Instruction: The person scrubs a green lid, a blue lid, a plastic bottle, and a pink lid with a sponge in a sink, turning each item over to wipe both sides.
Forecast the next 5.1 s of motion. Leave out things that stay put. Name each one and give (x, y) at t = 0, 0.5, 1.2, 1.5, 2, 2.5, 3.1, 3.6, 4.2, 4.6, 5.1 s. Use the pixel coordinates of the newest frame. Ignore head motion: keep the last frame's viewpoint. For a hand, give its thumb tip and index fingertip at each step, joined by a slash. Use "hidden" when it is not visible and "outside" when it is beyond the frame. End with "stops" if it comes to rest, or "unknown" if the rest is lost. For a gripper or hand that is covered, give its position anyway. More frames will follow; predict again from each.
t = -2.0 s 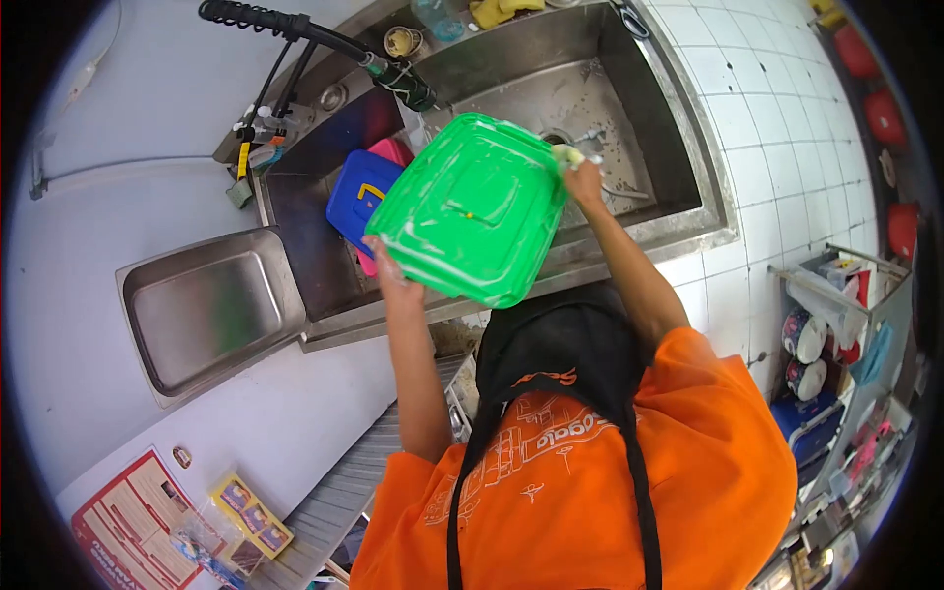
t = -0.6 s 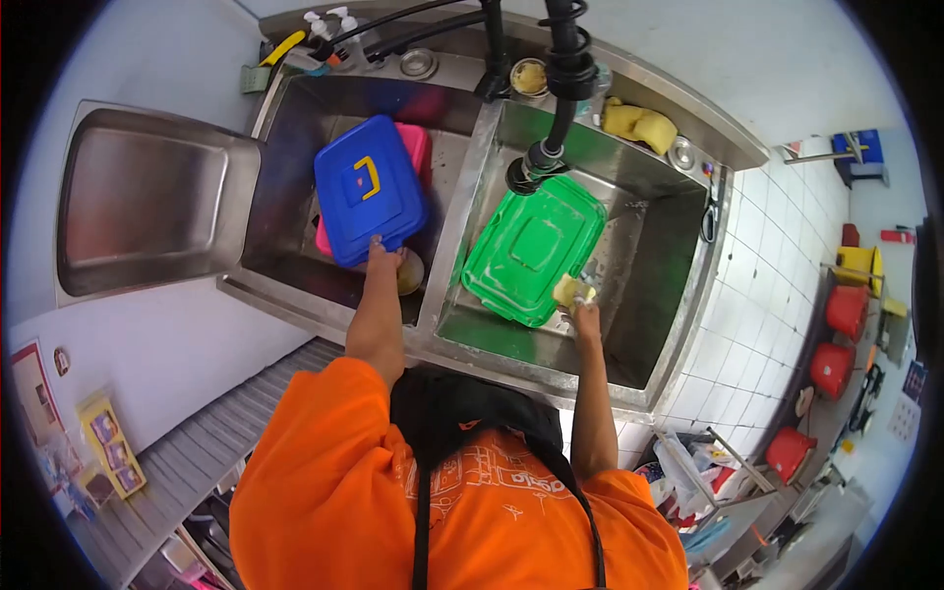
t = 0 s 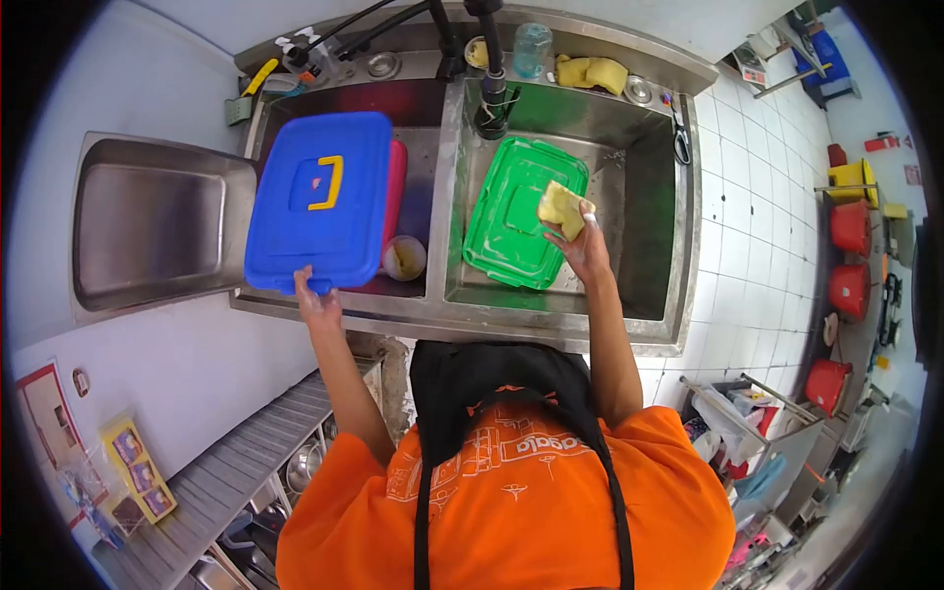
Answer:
blue lid with yellow handle: (320, 201) (430, 209) (460, 190) (466, 185) (476, 185) (476, 186) (475, 183) (481, 177) (484, 185) (441, 196) (454, 196)
soapy yellow sponge: (563, 208) (461, 238) (416, 218) (428, 233) (426, 197) (460, 141) (468, 133) (429, 212) (482, 248) (501, 209) (443, 261)
left hand: (303, 267)/(305, 267) (391, 266)/(388, 259) (385, 238)/(387, 253) (410, 230)/(398, 248) (424, 232)/(400, 237) (428, 226)/(402, 230) (426, 219)/(401, 224) (423, 224)/(402, 224) (399, 225)/(394, 228) (398, 247)/(378, 226) (425, 244)/(425, 218)
right hand: (586, 202)/(564, 193) (446, 257)/(458, 224) (427, 238)/(409, 221) (434, 239)/(426, 227) (431, 204)/(426, 190) (451, 153)/(452, 143) (460, 147)/(465, 137) (440, 224)/(429, 214) (493, 257)/(486, 246) (502, 221)/(501, 202) (450, 276)/(444, 268)

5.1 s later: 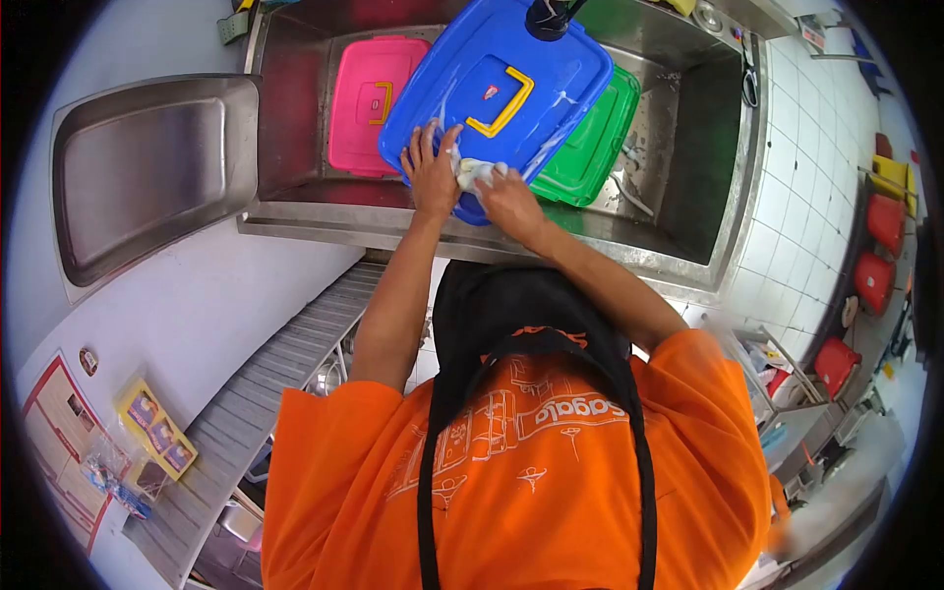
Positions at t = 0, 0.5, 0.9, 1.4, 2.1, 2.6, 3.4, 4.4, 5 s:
blue lid with yellow handle: (494, 100) (494, 98) (480, 96) (485, 92) (491, 88) (490, 87) (459, 123) (469, 109) (458, 97)
soapy yellow sponge: (478, 174) (492, 183) (526, 139) (532, 127) (527, 134) (574, 39) (553, 95) (450, 60) outside
left hand: (457, 153)/(458, 124) (458, 152)/(455, 123) (487, 140)/(460, 112) (478, 137)/(458, 111) (478, 137)/(459, 111) (477, 138)/(457, 110) (484, 158)/(464, 124) (496, 155)/(473, 118) (478, 140)/(465, 116)
right hand: (486, 191)/(479, 182) (495, 202)/(492, 185) (529, 152)/(529, 143) (528, 153)/(529, 143) (522, 144)/(526, 124) (566, 40)/(574, 27) (552, 111)/(552, 88) (452, 69)/(444, 56) outside

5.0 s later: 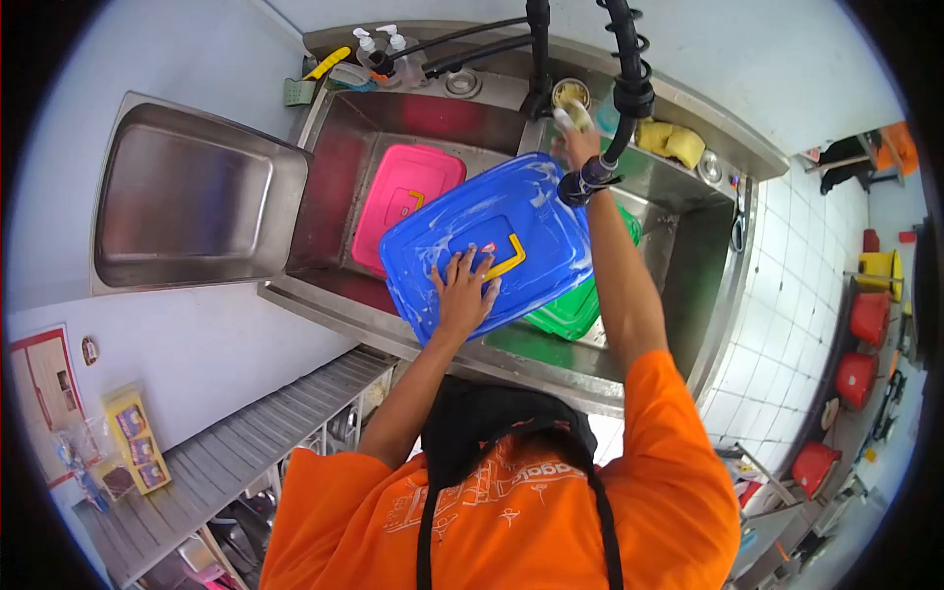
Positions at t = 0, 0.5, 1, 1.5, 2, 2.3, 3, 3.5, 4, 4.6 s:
blue lid with yellow handle: (490, 245) (494, 242) (504, 251) (504, 251) (502, 261) (514, 250) (510, 256) (510, 253) (518, 251) (540, 244)
soapy yellow sponge: (569, 117) (553, 211) (555, 207) (532, 202) (483, 260) (512, 227) (544, 198) (523, 180) (554, 159) (603, 189)
left hand: (496, 279)/(489, 255) (515, 262)/(508, 242) (529, 159)/(524, 138) (524, 107)/(505, 96) (453, 244)/(411, 235) (467, 244)/(429, 239) (502, 260)/(475, 236) (523, 276)/(522, 254) (521, 274)/(524, 249) (520, 270)/(523, 242)
right hand: (562, 110)/(554, 107) (574, 187)/(548, 184) (577, 184)/(551, 178) (510, 211)/(527, 186) (486, 275)/(485, 262) (509, 241)/(511, 230) (528, 210)/(533, 203) (508, 191)/(514, 183) (538, 177)/(546, 163) (584, 194)/(593, 179)

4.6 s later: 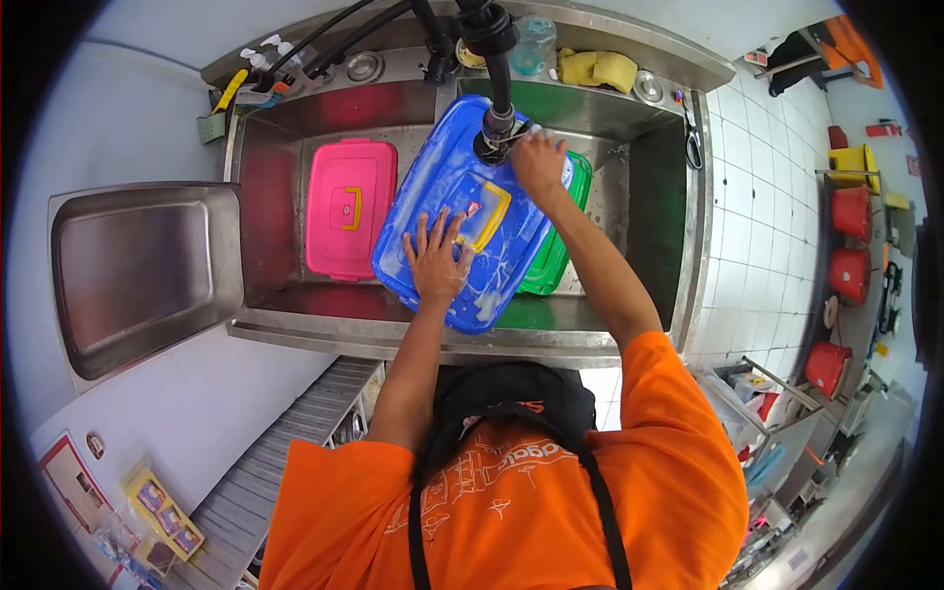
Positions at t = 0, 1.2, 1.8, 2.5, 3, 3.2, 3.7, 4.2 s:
blue lid with yellow handle: (470, 212) (479, 228) (472, 228) (466, 217) (467, 224) (467, 226) (472, 238) (471, 241)
soapy yellow sponge: (534, 136) (536, 216) (493, 188) (467, 208) (493, 198) (524, 182) (507, 208) (468, 228)
left hand: (464, 242)/(459, 212) (470, 240)/(468, 210) (485, 250)/(463, 229) (479, 252)/(435, 201) (487, 248)/(456, 212) (484, 252)/(466, 229) (452, 228)/(444, 221) (449, 228)/(438, 221)
right hand: (515, 146)/(521, 128) (524, 222)/(536, 212) (481, 201)/(482, 186) (452, 228)/(449, 214) (495, 219)/(492, 208) (516, 198)/(505, 187) (499, 226)/(501, 208) (462, 244)/(463, 232)

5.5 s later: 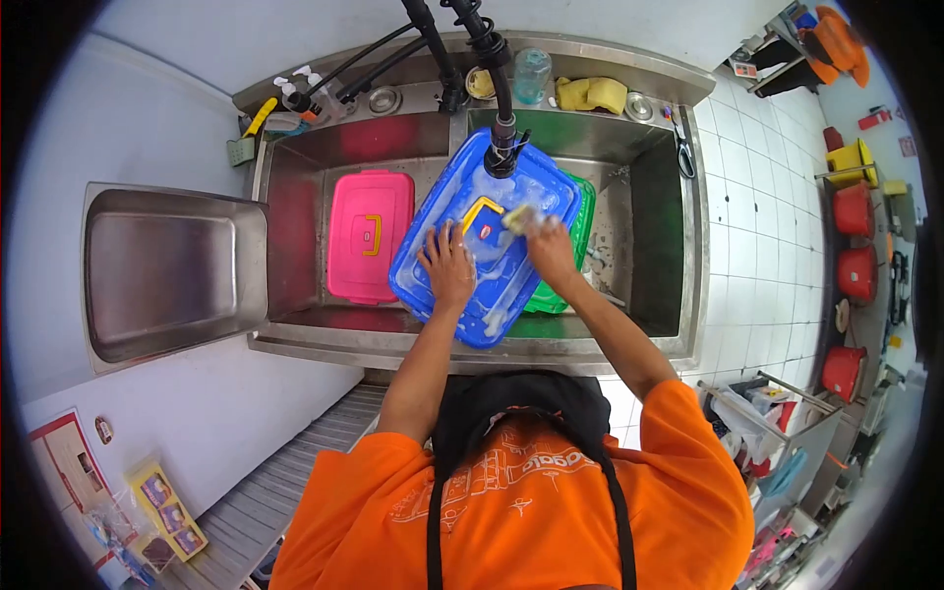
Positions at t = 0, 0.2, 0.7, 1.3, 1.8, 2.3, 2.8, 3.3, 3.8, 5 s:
blue lid with yellow handle: (485, 236) (484, 234) (490, 231) (493, 234) (494, 234) (498, 230) (496, 230) (477, 239) (479, 269) (520, 248)
soapy yellow sponge: (522, 220) (536, 185) (463, 188) (551, 178) (571, 190) (493, 143) (449, 202) (470, 188) (482, 235) (556, 301)
left hand: (465, 246)/(457, 221) (466, 247)/(459, 218) (464, 254)/(459, 226) (467, 250)/(463, 217) (467, 250)/(466, 216) (471, 252)/(468, 216) (470, 244)/(459, 227) (381, 270)/(391, 264) (459, 206)/(465, 211) (507, 201)/(498, 198)
right hand: (529, 241)/(520, 218) (527, 196)/(536, 168) (466, 228)/(463, 205) (530, 185)/(540, 170) (549, 187)/(563, 183) (469, 155)/(480, 142) (442, 210)/(443, 192) (447, 206)/(455, 190) (481, 244)/(480, 219) (551, 308)/(557, 298)

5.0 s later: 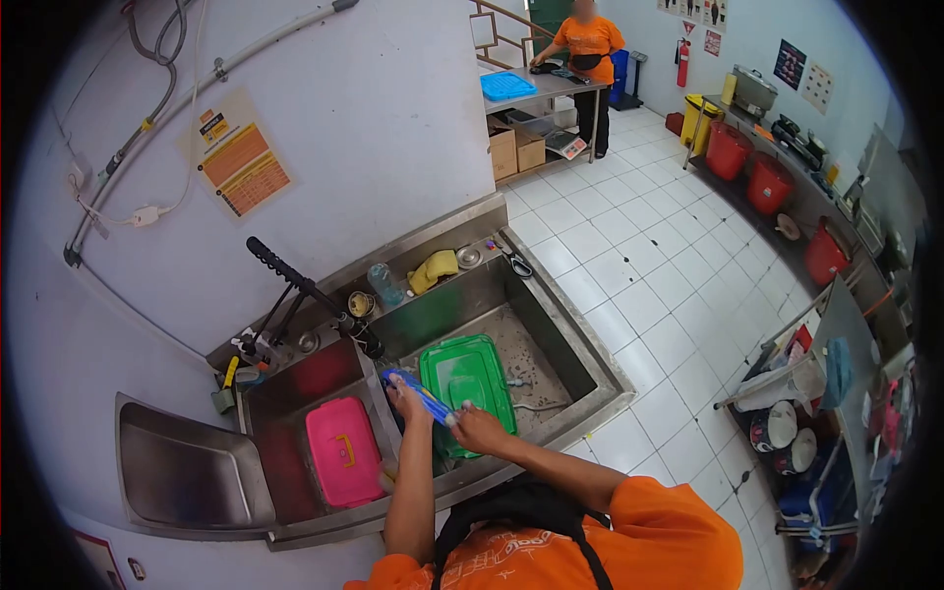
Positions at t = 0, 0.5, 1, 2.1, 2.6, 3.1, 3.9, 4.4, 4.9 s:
blue lid with yellow handle: (420, 398) (433, 414) (432, 413) (416, 403) (394, 384) (414, 383) (423, 388) (428, 402) (431, 401)
soapy yellow sponge: (456, 417) (425, 393) (421, 382) (416, 388) (398, 390) (423, 395) (434, 396) (464, 430) (438, 416)
left hand: (389, 369)/(392, 373) (392, 373)/(389, 371) (386, 355)/(411, 370) (377, 355)/(409, 357) (344, 347)/(380, 337) (398, 356)/(400, 348) (407, 371)/(405, 364) (392, 379)/(385, 372) (404, 377)/(403, 370)
right hand: (453, 423)/(457, 416) (424, 401)/(416, 385) (408, 395)/(407, 374) (417, 394)/(410, 381) (401, 398)/(395, 381) (418, 402)/(417, 391) (432, 400)/(432, 391) (473, 439)/(459, 427) (443, 423)/(435, 411)

